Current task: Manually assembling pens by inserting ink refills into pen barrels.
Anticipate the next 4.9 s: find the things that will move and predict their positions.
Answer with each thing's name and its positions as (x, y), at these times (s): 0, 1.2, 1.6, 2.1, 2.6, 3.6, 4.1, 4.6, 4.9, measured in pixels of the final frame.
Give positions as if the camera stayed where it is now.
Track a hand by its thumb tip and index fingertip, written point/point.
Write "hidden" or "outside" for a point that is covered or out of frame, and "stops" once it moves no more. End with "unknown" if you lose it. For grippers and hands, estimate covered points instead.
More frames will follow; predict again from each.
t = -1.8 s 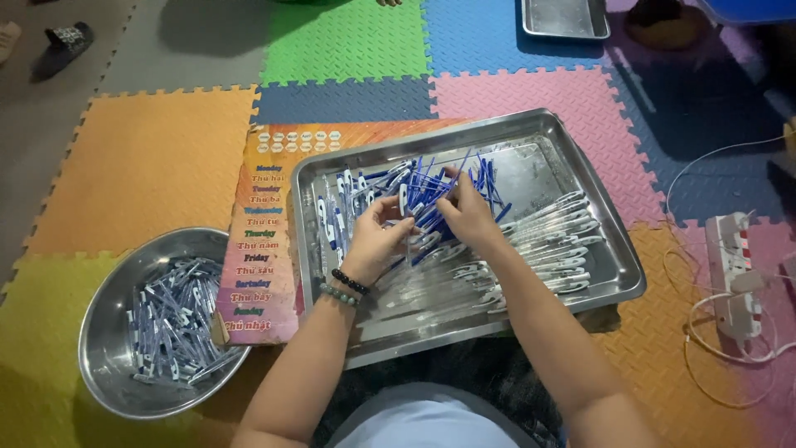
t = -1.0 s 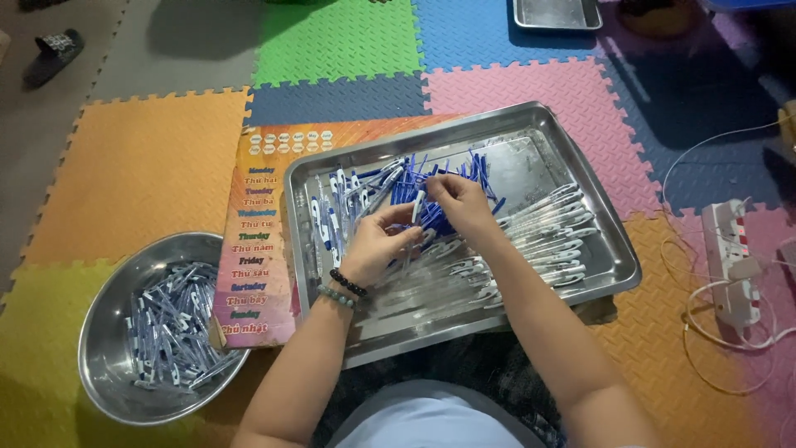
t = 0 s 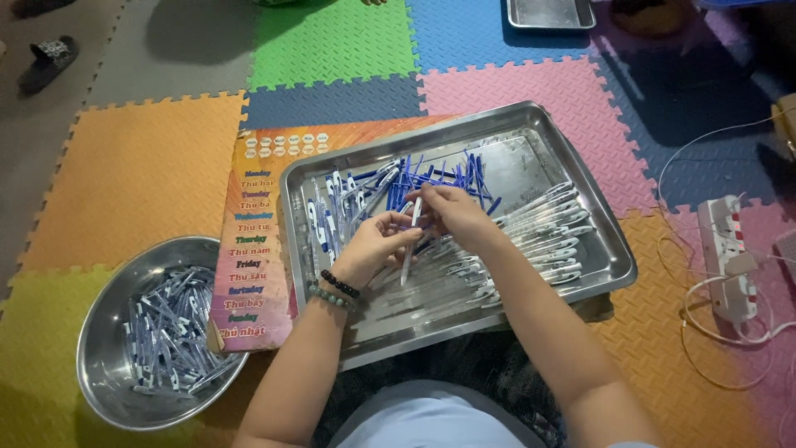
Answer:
thin blue rod: (422, 193) (427, 196) (501, 153) (560, 139) (566, 134) (431, 194) (433, 197) (455, 166) (428, 180)
clear pen with white clip: (412, 236) (388, 231) (401, 234) (403, 251) (403, 251) hidden hidden hidden hidden
clear pen with white clip: hidden hidden hidden hidden (398, 209) (401, 216) (401, 216) (402, 219) (410, 226)
left hand: (417, 233)/(412, 222) (396, 220)/(405, 201) (407, 234)/(401, 202) (397, 228)/(396, 222) (397, 223)/(392, 210) (406, 221)/(402, 196) (407, 221)/(402, 198) (404, 224)/(399, 199) (413, 237)/(412, 207)
right hand: (423, 183)/(411, 195) (441, 179)/(434, 185) (495, 151)/(492, 156) (554, 140)/(541, 149) (555, 138)/(540, 144) (405, 208)/(412, 202) (403, 206)/(408, 202) (435, 196)/(445, 164) (429, 181)/(433, 192)

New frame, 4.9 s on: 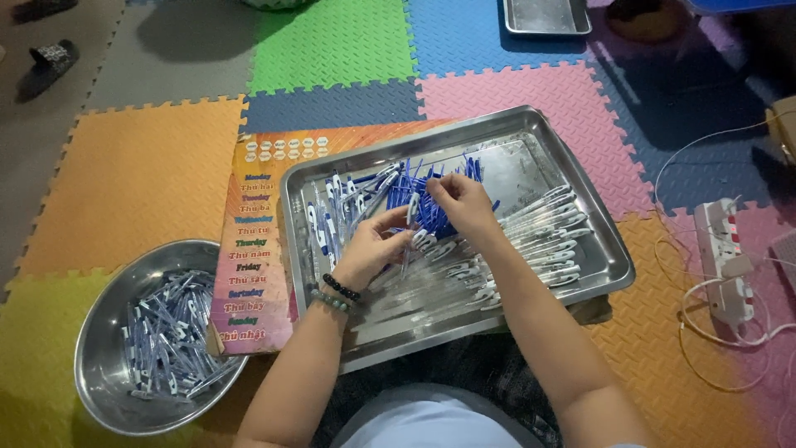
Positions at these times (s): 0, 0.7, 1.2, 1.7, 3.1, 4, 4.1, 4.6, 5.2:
thin blue rod: (428, 180) (430, 185) (430, 183) (431, 184) (430, 186) (453, 177) (453, 181) (414, 215) (432, 192)
clear pen with white clip: (409, 227) (415, 231) (414, 230) (414, 231) (412, 232) (407, 241) (406, 239) (388, 231) (391, 231)
left hand: (413, 237)/(411, 207) (416, 242)/(416, 214) (413, 239)/(414, 215) (412, 241)/(413, 216) (412, 242)/(412, 218) (412, 243)/(412, 210) (413, 241)/(410, 205) (391, 212)/(396, 215) (396, 221)/(406, 204)
right hand: (428, 181)/(432, 192) (430, 189)/(423, 195) (431, 186)/(427, 192) (429, 188)/(432, 196) (436, 185)/(430, 186) (445, 184)/(446, 173) (440, 184)/(441, 173) (415, 204)/(405, 211) (453, 170)/(442, 176)

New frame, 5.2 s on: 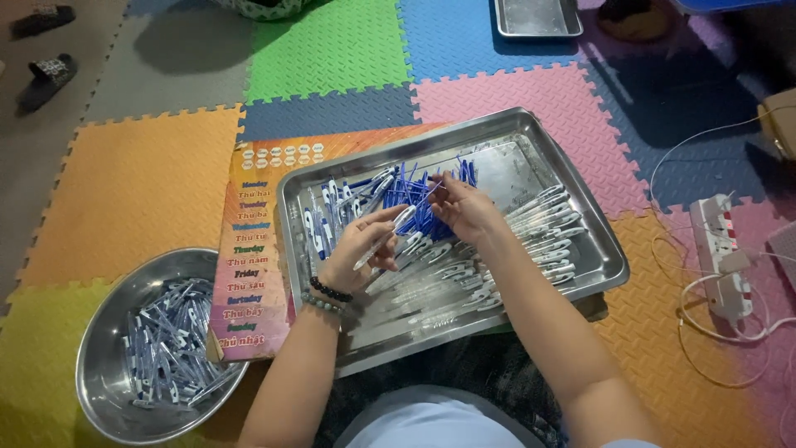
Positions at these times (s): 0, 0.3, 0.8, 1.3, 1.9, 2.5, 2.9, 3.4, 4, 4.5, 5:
thin blue rod: (428, 194) (417, 204) (422, 204) (554, 146) (558, 138) (439, 176) (427, 187) (426, 192) (421, 201) (428, 194) (429, 197)
clear pen with white clip: (388, 234) (380, 231) (372, 232) (391, 253) (394, 256) hidden hidden hidden hidden hidden hidden
clear pen with white clip: hidden hidden hidden hidden (370, 197) (388, 205) (396, 214) stops
left hand: (392, 224)/(403, 206) (385, 217)/(396, 208) (378, 217)/(386, 213) (406, 258)/(411, 232) (368, 212)/(366, 201) (397, 224)/(384, 191) (403, 224)/(396, 194) stops
right hand: (448, 171)/(438, 178) (425, 190)/(419, 198) (441, 181)/(436, 191) (541, 142)/(531, 146) (539, 139)/(527, 144) (418, 190)/(423, 185) (403, 201)/(409, 196) (404, 205)/(410, 199) (399, 205)/(401, 206) (400, 205)/(408, 200) (404, 203)/(410, 200)

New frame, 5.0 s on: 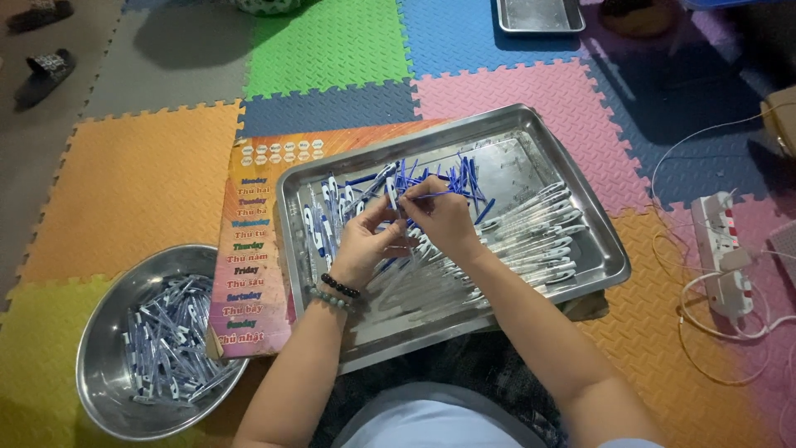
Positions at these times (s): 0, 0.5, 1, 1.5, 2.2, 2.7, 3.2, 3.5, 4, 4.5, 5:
thin blue rod: (430, 195) (454, 171) (426, 182) (440, 186) (417, 209) (427, 193) (433, 183) (531, 146) (557, 147) (562, 144) (464, 160)
clear pen with white clip: (398, 213) (394, 214) (413, 225) (414, 240) (392, 237) (385, 235) (391, 237) (405, 249) (402, 251) (402, 251) hidden
clear pen with white clip: hidden hidden (374, 187) (374, 187) (374, 187) (374, 187) (374, 187) (374, 187) (374, 187) (377, 180) (411, 204)
left hand: (405, 222)/(392, 190) (399, 221)/(389, 193) (413, 238)/(411, 210) (417, 249)/(421, 225) (402, 222)/(404, 213) (393, 220)/(397, 208) (399, 222)/(400, 205) (415, 252)/(414, 238) (366, 205)/(375, 187) (365, 195)/(372, 187) (398, 221)/(403, 210)
right hand: (405, 201)/(411, 198) (424, 192)/(428, 167) (427, 178)/(425, 193) (452, 159)/(441, 164) (418, 194)/(404, 204) (447, 169)/(441, 175) (438, 178)/(437, 180) (515, 146)/(515, 148) (544, 154)/(544, 155) (543, 142)/(542, 144) (444, 169)/(443, 171)

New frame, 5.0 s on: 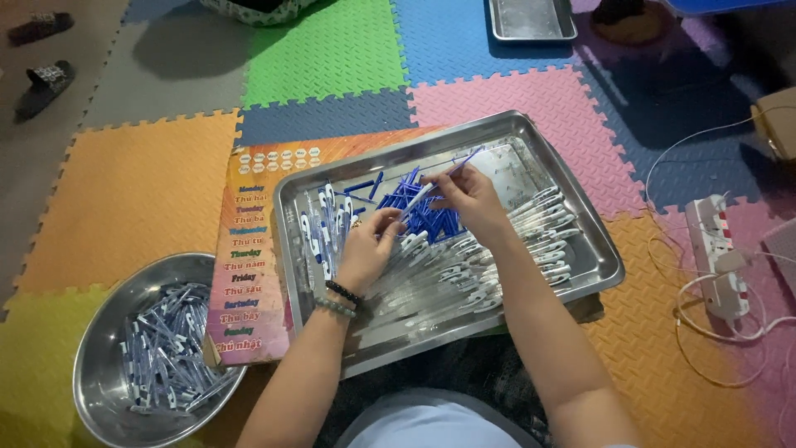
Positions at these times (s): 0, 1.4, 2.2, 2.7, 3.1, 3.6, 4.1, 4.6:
thin blue rod: (461, 164) (433, 183) (422, 195) (422, 198) (419, 205) (444, 179) (423, 193) (448, 181)
clear pen with white clip: (409, 208) (397, 225) (397, 224) (396, 223) (396, 222) (404, 231) (411, 240) (409, 256)
left hand: (396, 225)/(401, 214) (395, 219)/(394, 200) (393, 219)/(397, 199) (393, 220)/(394, 200) (396, 220)/(395, 198) (405, 231)/(404, 206) (415, 243)/(419, 216) (413, 241)/(417, 216)
right hand: (441, 174)/(441, 175) (411, 200)/(417, 193) (402, 211)/(411, 201) (402, 210)/(410, 204) (399, 214)/(401, 207) (428, 192)/(447, 172) (425, 187)/(421, 195) (437, 180)/(438, 175)

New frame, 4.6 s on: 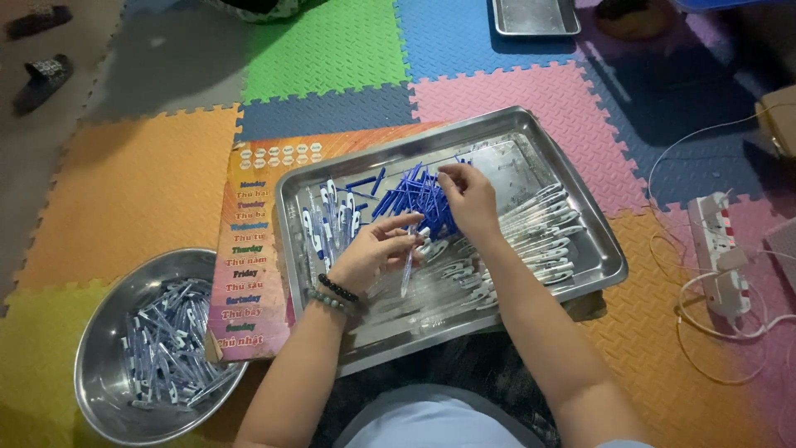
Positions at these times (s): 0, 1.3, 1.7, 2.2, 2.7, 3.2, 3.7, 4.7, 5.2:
thin blue rod: (449, 178) (516, 152) (547, 143) (556, 147) (455, 165) (425, 183) (424, 190) (418, 198) (443, 186)
clear pen with white clip: (409, 254) (403, 250) (390, 255) (390, 255) hidden hidden hidden hidden hidden
clear pen with white clip: hidden hidden hidden (349, 236) (383, 223) (393, 219) (395, 220) (395, 218) (404, 227)
left hand: (413, 238)/(417, 213) (414, 237)/(410, 221) (342, 215)/(340, 213) (359, 240)/(345, 238) (377, 215)/(382, 209) (394, 222)/(397, 204) (395, 222)/(401, 204) (394, 219)/(398, 202) (402, 227)/(403, 207)
right hand: (438, 177)/(439, 172) (499, 157)/(511, 147) (531, 156)/(539, 156) (540, 151)/(544, 149) (432, 176)/(437, 171) (403, 201)/(411, 190) (400, 209)/(410, 197) (398, 208)/(404, 200) (424, 197)/(445, 166)

